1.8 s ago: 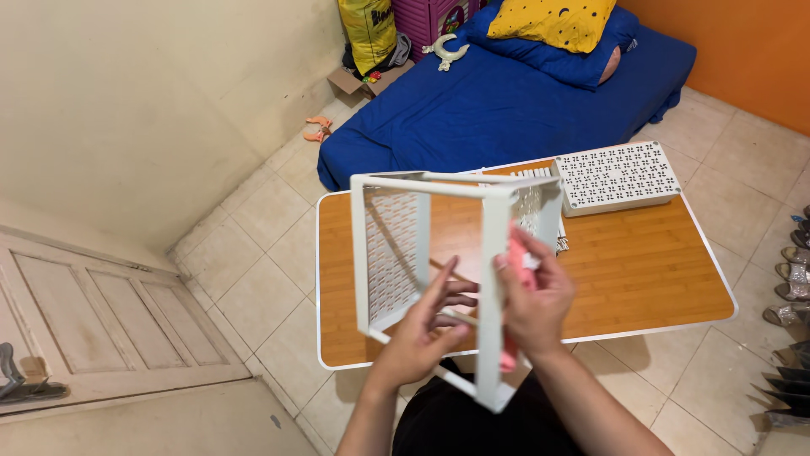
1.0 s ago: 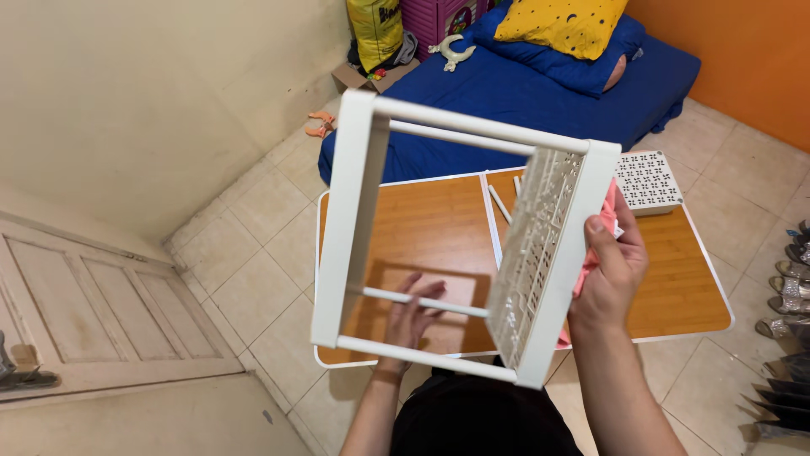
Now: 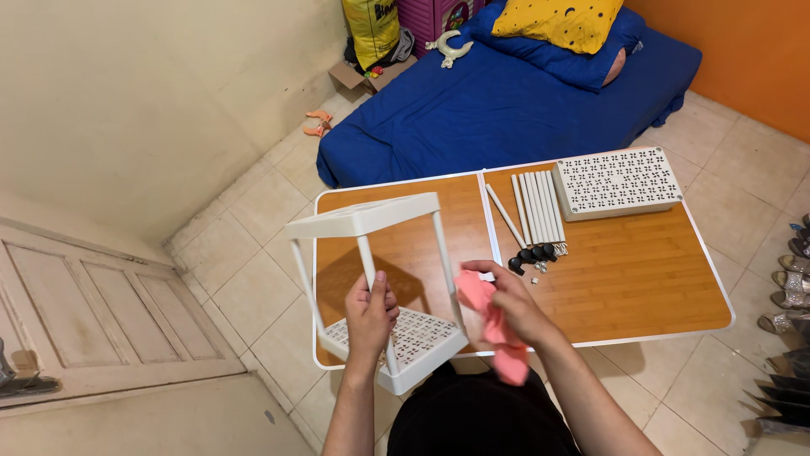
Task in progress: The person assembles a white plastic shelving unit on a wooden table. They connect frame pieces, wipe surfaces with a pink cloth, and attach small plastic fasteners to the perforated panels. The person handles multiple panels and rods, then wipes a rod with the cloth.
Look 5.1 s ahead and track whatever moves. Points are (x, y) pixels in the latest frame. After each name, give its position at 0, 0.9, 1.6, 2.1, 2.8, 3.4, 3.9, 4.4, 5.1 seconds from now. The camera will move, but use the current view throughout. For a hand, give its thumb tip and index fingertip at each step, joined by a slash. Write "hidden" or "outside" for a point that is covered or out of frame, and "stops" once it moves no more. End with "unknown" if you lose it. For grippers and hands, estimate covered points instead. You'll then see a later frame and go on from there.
white two-tier plastic shelf frame: (380, 285) (435, 286) (489, 228) (527, 274) (540, 267) (484, 243) (465, 222) (452, 201) (437, 211)
pink cloth: (494, 323) (443, 378) (478, 343) (468, 225) (462, 226) (409, 275) (426, 274) (417, 310) (435, 290)
left hand: (381, 273)/(386, 291) (421, 287)/(426, 266) (415, 284)/(382, 256) (438, 299)/(400, 253) (429, 296)/(391, 252) (399, 285)/(358, 250) (380, 279)/(328, 248) (366, 274)/(312, 248) (367, 278)/(307, 252)
right hand: (480, 291)/(462, 264) (420, 381)/(413, 362) (453, 350)/(430, 341) (458, 245)/(461, 210) (448, 246)/(447, 207) (429, 305)/(404, 278) (441, 298)/(435, 270) (446, 322)/(427, 311) (437, 318)/(432, 279)

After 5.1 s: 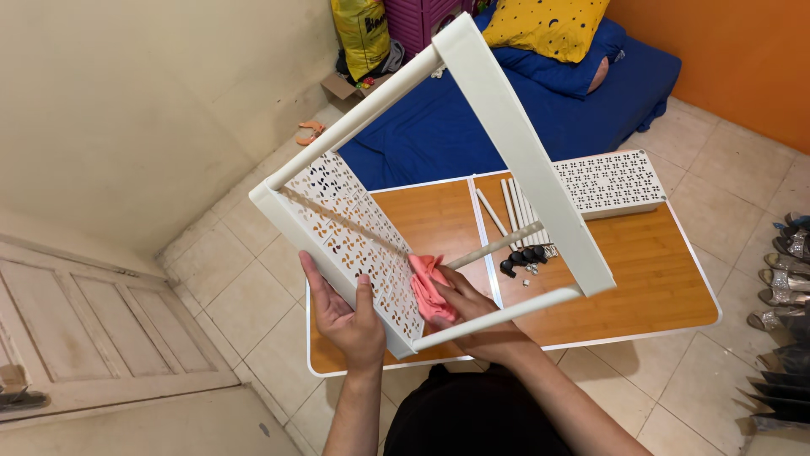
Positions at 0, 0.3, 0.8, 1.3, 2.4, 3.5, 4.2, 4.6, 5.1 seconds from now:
white two-tier plastic shelf frame: (430, 209) (429, 218) (430, 216) (424, 210) (418, 202) (441, 204) (464, 207) (502, 236) (493, 227)
pink cloth: (430, 289) (444, 272) (471, 267) (445, 346) (471, 324) (582, 283) (561, 263) (534, 240) (512, 257)
left hand: (362, 277)/(302, 252) (365, 280)/(307, 252) (371, 282)/(316, 253) (361, 280)/(302, 255) (360, 277)/(306, 253) (369, 278)/(342, 248) (406, 266)/(390, 242) (446, 252)/(421, 218) (491, 252)/(507, 206)
right hand: (433, 317)/(427, 278) (448, 284)/(436, 254) (473, 282)/(466, 244) (464, 352)/(436, 317) (486, 297)/(475, 299) (594, 278)/(597, 262) (556, 245)/(559, 245) (522, 243)/(520, 230) (503, 263)/(508, 252)

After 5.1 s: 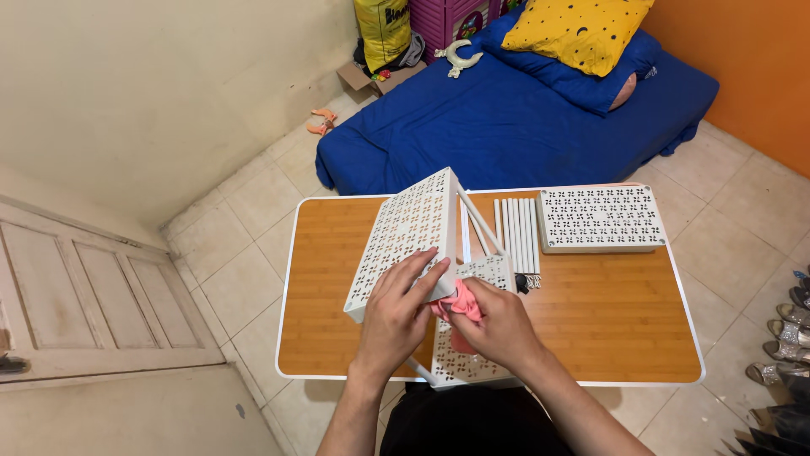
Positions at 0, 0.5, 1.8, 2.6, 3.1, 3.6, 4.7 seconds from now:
white two-tier plastic shelf frame: (437, 272) (374, 291) (370, 276) (383, 282) (381, 296) (406, 281) (355, 235)
pink cloth: (457, 304) (444, 346) (364, 373) (475, 293) (497, 278) (337, 367) (354, 365)
left hand: (428, 301)/(445, 259) (349, 291)/(358, 246) (314, 312)/(342, 282) (298, 342)/(332, 300) (294, 367)/(322, 309) (352, 377)/(366, 329) (376, 387)/(383, 352)
right hand: (446, 310)/(454, 297) (443, 352)/(438, 333) (380, 370)/(367, 339) (449, 314)/(466, 281) (488, 318)/(482, 280) (342, 412)/(314, 368) (361, 395)/(331, 376)

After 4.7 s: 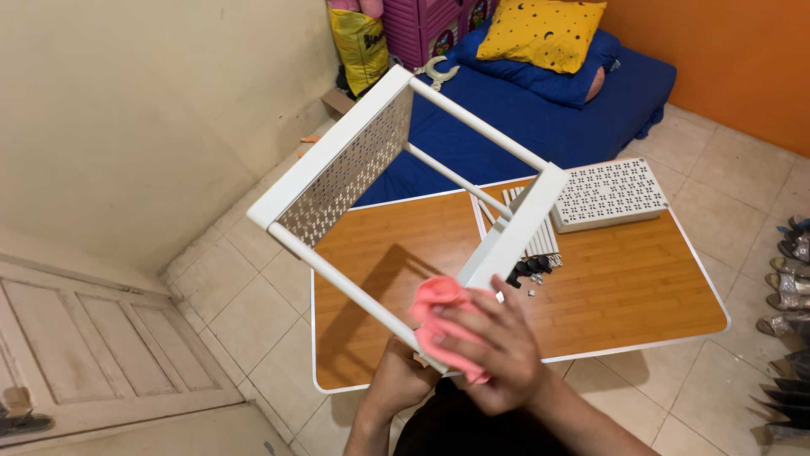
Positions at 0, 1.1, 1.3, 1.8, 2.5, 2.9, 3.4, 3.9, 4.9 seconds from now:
white two-tier plastic shelf frame: (411, 215) (445, 249) (457, 253) (446, 274) (389, 305) (428, 246) (426, 280) (402, 275) (425, 261)
pink cloth: (449, 324) (489, 319) (498, 320) (492, 297) (485, 319) (505, 309) (479, 310) (471, 307) (477, 325)
left hand: (456, 358)/(456, 323) (418, 327)/(415, 288) (434, 326)/(433, 294) (425, 375)/(425, 380) (288, 300)/(315, 285) (334, 330)/(365, 340) (393, 304)/(396, 293) (372, 300)/(374, 294) (671, 253)/(684, 207)
right hand: (460, 353)/(432, 336) (499, 284)/(483, 275) (487, 285)/(479, 274) (470, 310)/(468, 282) (465, 355)/(452, 342) (506, 279)/(474, 266) (464, 310)/(461, 280) (483, 294)/(478, 279) (556, 280)/(546, 276)

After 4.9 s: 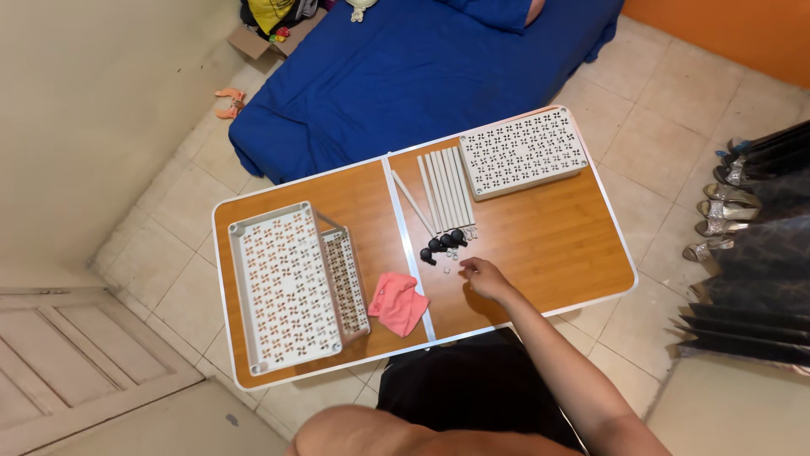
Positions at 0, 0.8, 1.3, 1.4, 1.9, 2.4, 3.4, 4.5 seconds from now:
white two-tier plastic shelf frame: (297, 288) (297, 288) (302, 279) (299, 282) (297, 290) (286, 303) stops
small white plastic fastener: hidden (474, 236) (454, 238) (438, 245) (352, 287) (328, 307) (329, 311) (323, 309)
left hand: (457, 337)/(473, 284) (388, 263)/(369, 227) (346, 282)/(322, 258) (344, 291)/(323, 270) (343, 314)/(335, 288) (318, 323)/(314, 294) (331, 319)/(331, 305) (322, 315)/(325, 307)
right hand: (464, 267)/(458, 261) (475, 244)/(471, 234) (462, 244)/(459, 233) (445, 251)/(440, 240) (357, 291)/(354, 281) (333, 314)/(329, 299) (336, 314)/(334, 302) (324, 317)/(323, 303)

